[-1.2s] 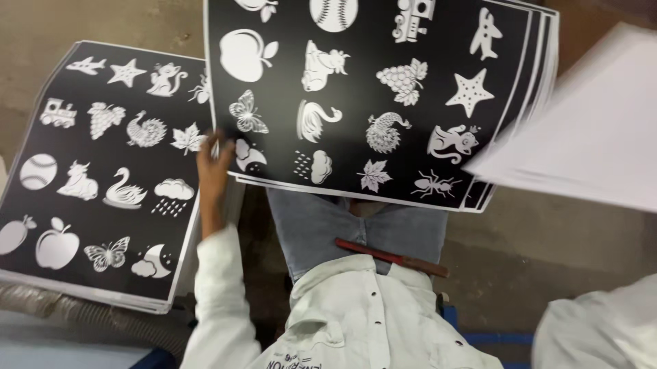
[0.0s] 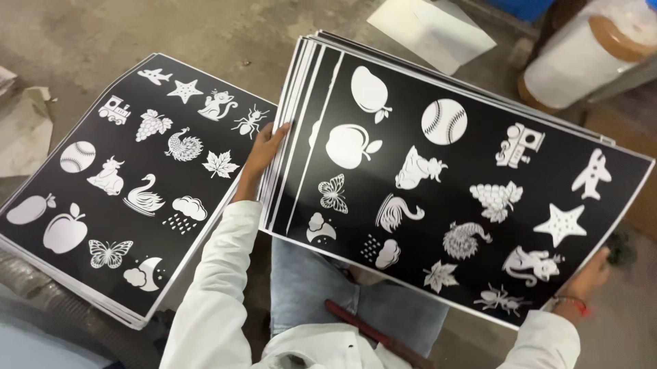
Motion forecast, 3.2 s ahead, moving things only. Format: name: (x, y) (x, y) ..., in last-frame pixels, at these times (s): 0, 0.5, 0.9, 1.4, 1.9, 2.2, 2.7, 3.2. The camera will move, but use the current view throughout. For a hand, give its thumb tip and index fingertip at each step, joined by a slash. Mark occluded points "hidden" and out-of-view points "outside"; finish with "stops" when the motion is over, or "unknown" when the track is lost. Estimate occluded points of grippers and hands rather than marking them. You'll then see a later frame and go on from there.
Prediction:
stack of black sheets printed with white pictures: (441, 184) (414, 176) (423, 183) (429, 170) (420, 149) (329, 125) (166, 168) (175, 172)
left hand: (289, 126)/(291, 125) (289, 140)/(280, 123) (286, 163)/(278, 147) (295, 196)/(290, 184) (290, 231)/(285, 224) (255, 249)/(247, 246) (151, 282)/(139, 280) (166, 283)/(162, 285)
right hand: (608, 243)/(590, 241) (529, 240)/(539, 228) (563, 280)/(585, 272) (514, 271)/(527, 263) (506, 279)/(514, 282) (470, 197)/(489, 190) (281, 101)/(286, 87) (274, 97)/(285, 82)

